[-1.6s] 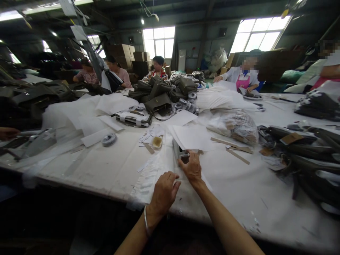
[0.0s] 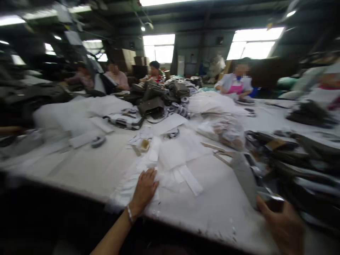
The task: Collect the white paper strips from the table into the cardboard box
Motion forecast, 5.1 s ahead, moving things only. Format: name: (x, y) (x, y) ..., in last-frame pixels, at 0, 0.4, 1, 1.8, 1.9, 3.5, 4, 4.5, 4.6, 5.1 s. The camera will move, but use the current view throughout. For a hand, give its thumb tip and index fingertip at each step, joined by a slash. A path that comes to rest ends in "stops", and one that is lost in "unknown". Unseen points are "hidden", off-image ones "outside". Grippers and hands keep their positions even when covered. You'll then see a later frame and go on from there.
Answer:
bundle of long white strips: (137, 174) (137, 174) (137, 174) (137, 174) (137, 174) (170, 168) (172, 175) (172, 173) (177, 179) (225, 169)
white foam sheets: (180, 150) (180, 150) (180, 150) (180, 150) (180, 150) (180, 150) (180, 150) (180, 150) (180, 150) (221, 123)
left hand: (157, 181)/(158, 172) (159, 178)/(154, 166) (152, 162)/(147, 162) (133, 170)/(130, 169) (130, 173)/(127, 171) (170, 155)/(160, 151) (166, 159)/(161, 153) (160, 157)/(163, 157) (165, 155)/(170, 157) (217, 144)/(214, 138)

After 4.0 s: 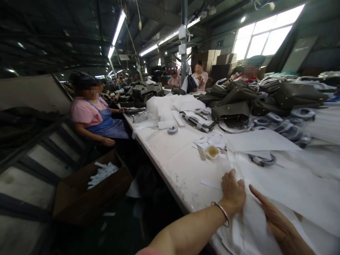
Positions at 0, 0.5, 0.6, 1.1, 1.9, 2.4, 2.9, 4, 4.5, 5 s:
bundle of long white strips: (249, 209) (261, 209) (272, 226) outside outside stops
bunch of short white paper strips: (270, 231) (270, 231) (270, 231) (270, 231) (270, 231) (274, 213) (275, 218) outside (289, 220) outside
white foam sheets: (297, 186) (297, 186) (297, 186) outside outside stops
left hand: (239, 181)/(233, 169) (232, 174)/(235, 176) (241, 177)/(248, 184) outside (298, 186)/(296, 183) (265, 181)/(266, 180) (236, 197)/(232, 192) (262, 214)/(262, 204) (276, 218)/(268, 212) unknown
right hand: (244, 185)/(234, 187) (247, 205)/(240, 193) (254, 224)/(244, 208) outside outside outside (305, 223)/(310, 228) (306, 229)/(302, 225) (267, 214)/(268, 211) outside

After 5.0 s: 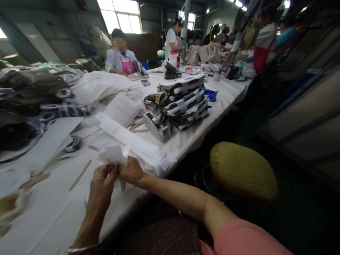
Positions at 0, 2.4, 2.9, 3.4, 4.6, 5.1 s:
bunch of short white paper strips: (114, 159) outside hidden hidden hidden hidden
white foam sheets: (121, 110) (121, 110) (121, 110) (121, 110) (115, 89) (48, 149)
right hand: (117, 169)/(114, 164) outside outside (111, 180)/(106, 175) (113, 87)/(116, 86) (50, 143)/(46, 144)

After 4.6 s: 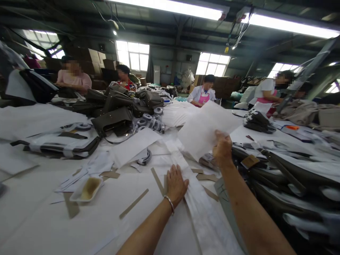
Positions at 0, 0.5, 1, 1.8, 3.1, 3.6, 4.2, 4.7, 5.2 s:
white foam sheets: (208, 129) (137, 155) (32, 198) (53, 193) stops
thin translucent plastic bag: hidden hidden (183, 145) (179, 145) (176, 139) (172, 136) (180, 140) (185, 149) (194, 148)
left hand: (186, 181)/(178, 166) (196, 195)/(187, 178) (159, 217)/(157, 196) (153, 217)/(154, 196) (154, 214)/(153, 196) unknown
right hand: (215, 132)/(217, 130) (145, 160)/(142, 158) (56, 210)/(65, 198) (170, 159)/(169, 158) (181, 150)/(181, 147) (169, 145)/(169, 144) (185, 155)/(187, 159) (197, 172)/(199, 177) (204, 140)/(203, 141)

